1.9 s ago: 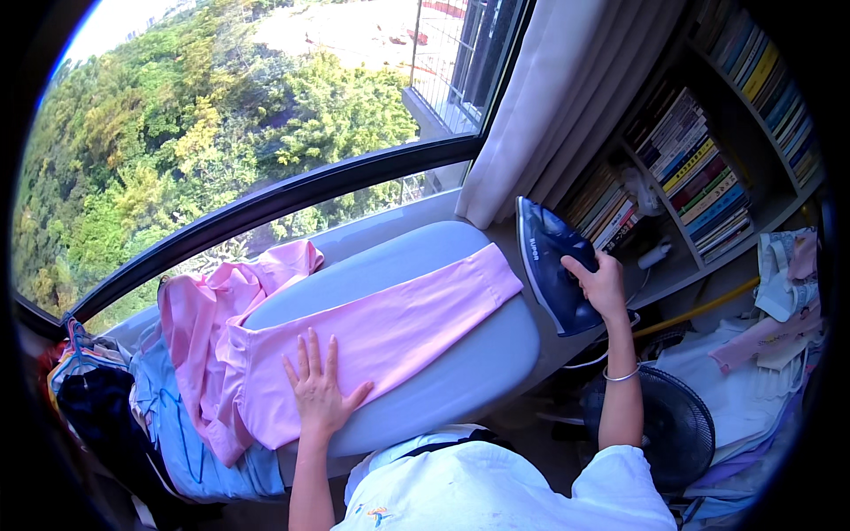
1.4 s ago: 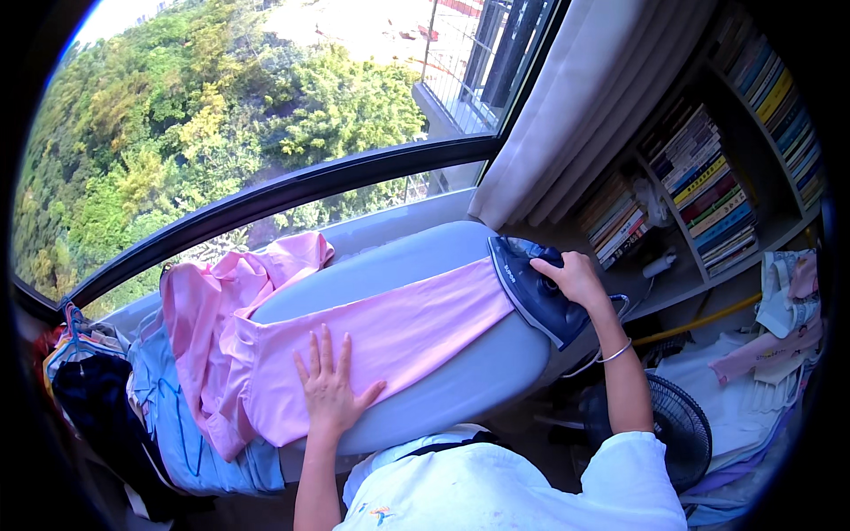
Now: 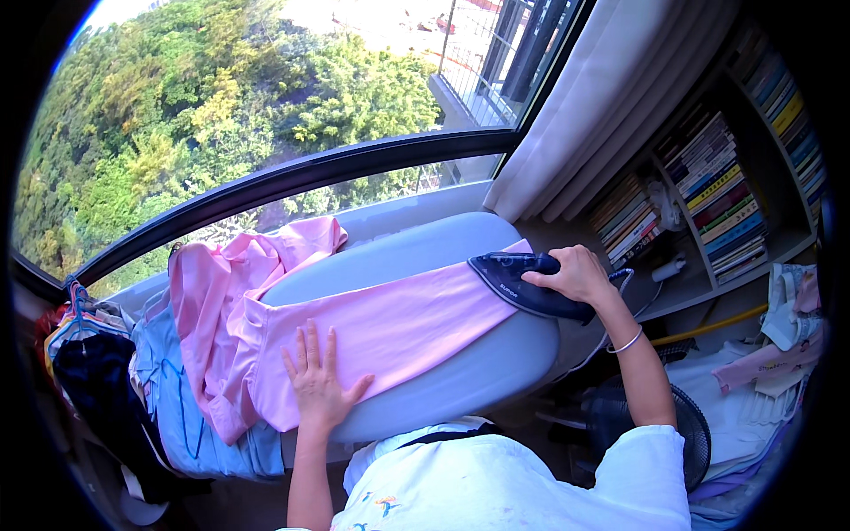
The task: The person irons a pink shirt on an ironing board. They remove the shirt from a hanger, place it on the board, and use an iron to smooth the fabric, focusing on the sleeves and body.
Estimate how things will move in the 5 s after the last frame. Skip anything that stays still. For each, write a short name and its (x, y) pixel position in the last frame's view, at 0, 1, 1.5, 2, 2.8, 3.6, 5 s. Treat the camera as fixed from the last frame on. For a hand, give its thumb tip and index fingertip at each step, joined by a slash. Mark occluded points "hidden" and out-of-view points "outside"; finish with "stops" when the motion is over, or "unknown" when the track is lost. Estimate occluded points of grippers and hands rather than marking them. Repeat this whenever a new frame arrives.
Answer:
dark blue steam iron: (531, 284) (520, 291) (503, 298) (484, 303) (480, 310) (454, 320) (447, 329)
right hand: (528, 277)/(555, 274) (511, 283)/(541, 278) (494, 293)/(527, 286) (472, 298)/(506, 290) (469, 302)/(505, 297) (439, 313)/(479, 306) (436, 320)/(473, 313)

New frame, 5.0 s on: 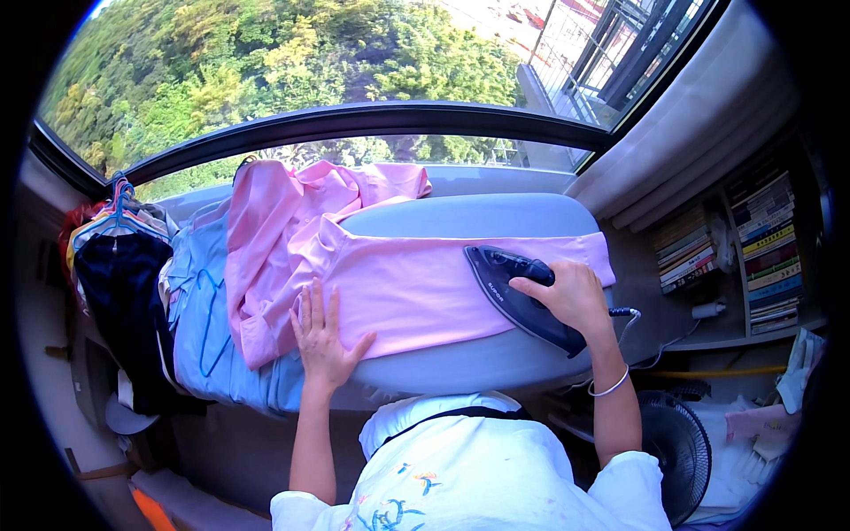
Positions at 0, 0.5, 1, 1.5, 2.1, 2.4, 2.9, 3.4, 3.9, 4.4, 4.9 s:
dark blue steam iron: (523, 296) (476, 301) (434, 300) (405, 295) (385, 309) (366, 318) (340, 334) (352, 341) (362, 343) (368, 340) (438, 324)
pink shirt: (367, 263) (367, 263) (360, 262) (356, 262) (351, 263) stops
left hand: (372, 335)/(333, 289) (339, 374)/(326, 369) (288, 343)/(304, 330) (272, 354)/(277, 339) (268, 354)/(273, 339) (269, 355)/(274, 344) (262, 351)/(265, 341) (260, 354)/(261, 343) stops
right hand: (518, 283)/(548, 287) (465, 288)/(504, 292) (416, 285)/(464, 292) (386, 285)/(437, 287) (363, 318)/(412, 302) (345, 335)/(393, 315) (318, 363)/(364, 335) (342, 373)/(378, 342) (352, 374)/(392, 344) (356, 365)/(398, 339) (437, 328)/(478, 319)

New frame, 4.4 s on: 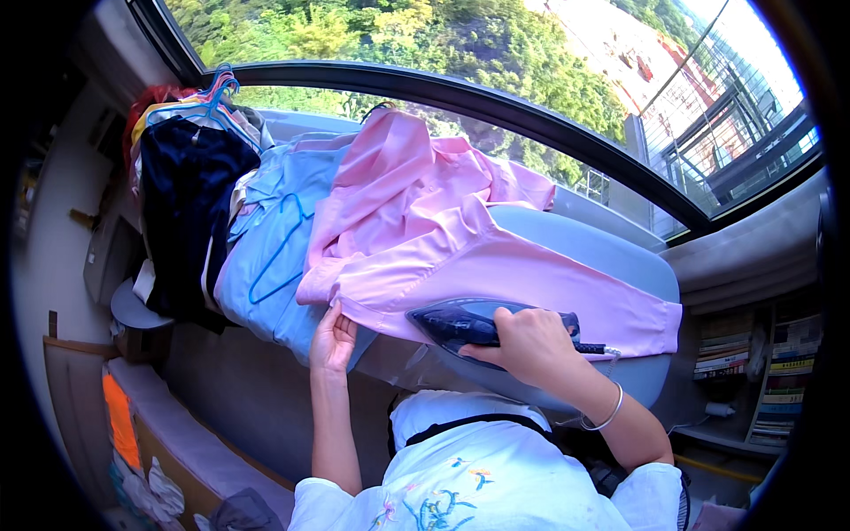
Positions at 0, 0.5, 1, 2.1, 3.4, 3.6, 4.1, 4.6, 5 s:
dark blue steam iron: (487, 332) (550, 338) (542, 332) (439, 330) (506, 316) (503, 310) (501, 301) (518, 306) (564, 313)
pink shirt: (441, 246) (439, 246) (443, 247) (449, 245) (465, 244) (462, 244) stops
left hand: (334, 304)/(338, 293) (335, 306)/(341, 297) (364, 304)/(366, 294) (340, 296)/(347, 285) (479, 224)/(481, 214) (474, 219)/(474, 210) (471, 214)/(465, 208) (469, 214)/(461, 209) (467, 213)/(466, 201)
right hand: (468, 352)/(513, 340) (553, 341)/(582, 344) (543, 335)/(556, 346) (415, 310)/(433, 332) (489, 293)/(498, 315) (488, 286)/(497, 310) (482, 271)/(491, 299) (501, 275)/(508, 296) (565, 286)/(568, 305)

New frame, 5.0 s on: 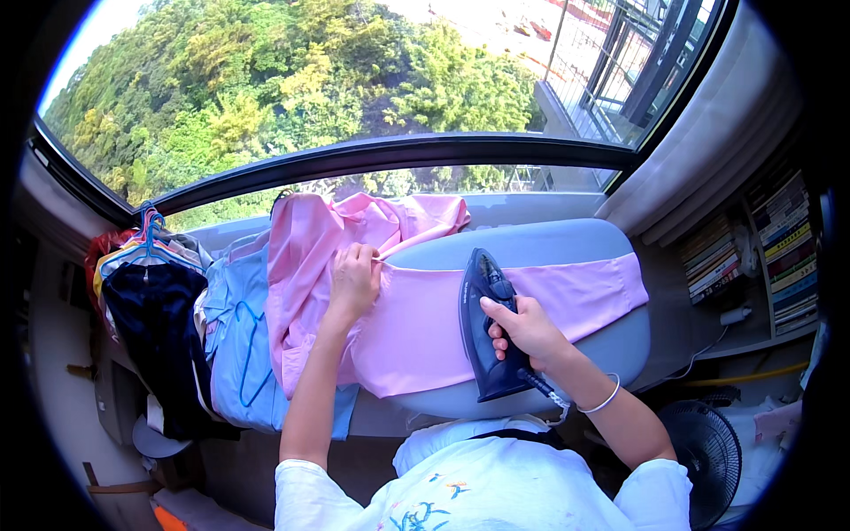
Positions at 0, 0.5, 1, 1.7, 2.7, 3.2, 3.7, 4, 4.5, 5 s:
dark blue steam iron: (494, 327) (506, 323) (562, 311) (561, 311) (473, 309) (498, 304) (484, 300) (505, 316) (535, 321) (448, 331)
left hand: (382, 266)/(377, 255) (381, 315)/(370, 286) stops
right hand: (484, 302)/(496, 317) (495, 300)/(505, 316) (561, 285)/(566, 300) (560, 286)/(567, 297) (454, 313)/(482, 314) (485, 304)/(511, 304) (463, 295)/(491, 304) (487, 303)/(505, 317) (510, 294)/(524, 313) (402, 303)/(414, 319)

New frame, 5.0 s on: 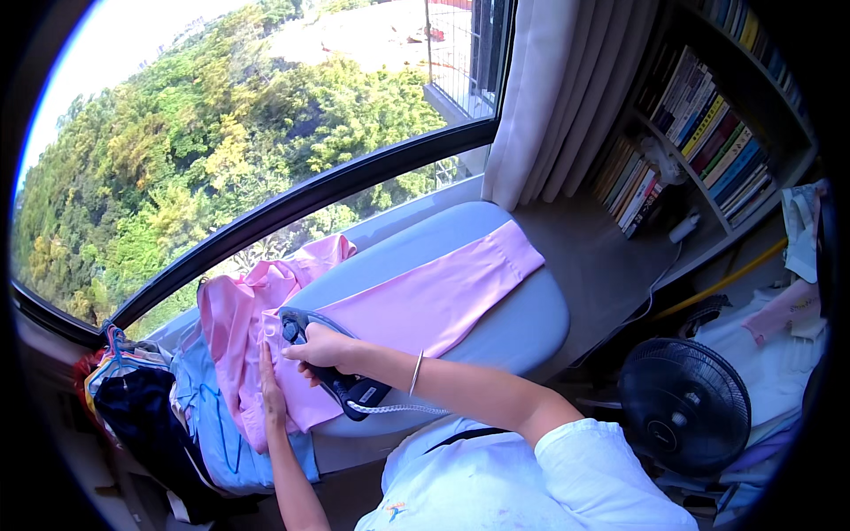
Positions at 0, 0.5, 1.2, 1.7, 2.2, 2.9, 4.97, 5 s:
dark blue steam iron: (332, 364) (400, 312) (493, 246) (493, 253) (492, 256) (486, 262) (449, 296) (444, 301)
left hand: (269, 363)/(263, 343) (269, 361)/(264, 344) (295, 439)/(324, 429) (261, 432)/(267, 416) (259, 442)/(264, 426) (260, 448)/(266, 431) (285, 328)/(280, 327) (285, 327)/(280, 327)
right hand: (281, 351)/(299, 362) (362, 300)/(379, 304) (509, 242)/(509, 226) (507, 249)/(508, 231) (505, 256)/(508, 236) (490, 267)/(496, 243) (458, 305)/(458, 277) (454, 310)/(454, 281)

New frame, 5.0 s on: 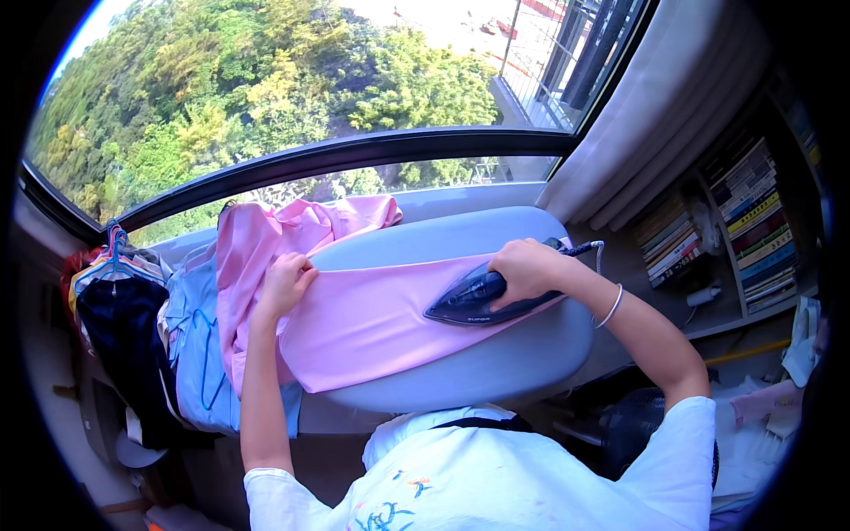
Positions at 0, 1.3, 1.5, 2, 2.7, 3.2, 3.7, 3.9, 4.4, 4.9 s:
dark blue steam iron: (490, 295) (373, 332) (358, 342) (338, 353) (346, 350) (350, 349) (501, 294) (497, 300) (486, 317) (450, 340)
pink shirt: (353, 293) (346, 292) (345, 292) (345, 289) (326, 292) (335, 294) stops
left hand: (314, 275)/(308, 273) (266, 365)/(278, 352) (251, 368)/(260, 355) (244, 376)/(247, 363) (251, 377)/(254, 365) (249, 372)/(253, 363) (262, 368)/(272, 358) (274, 374)/(283, 367) (248, 373)/(256, 367) (247, 371)/(255, 363)
right hand: (499, 307)/(505, 278) (336, 360)/(349, 330) (322, 373)/(327, 342) (314, 382)/(319, 353) (336, 374)/(352, 342) (341, 370)/(360, 333) (506, 307)/(516, 276) (505, 314)/(517, 285) (494, 340)/(506, 303) (450, 366)/(473, 325)

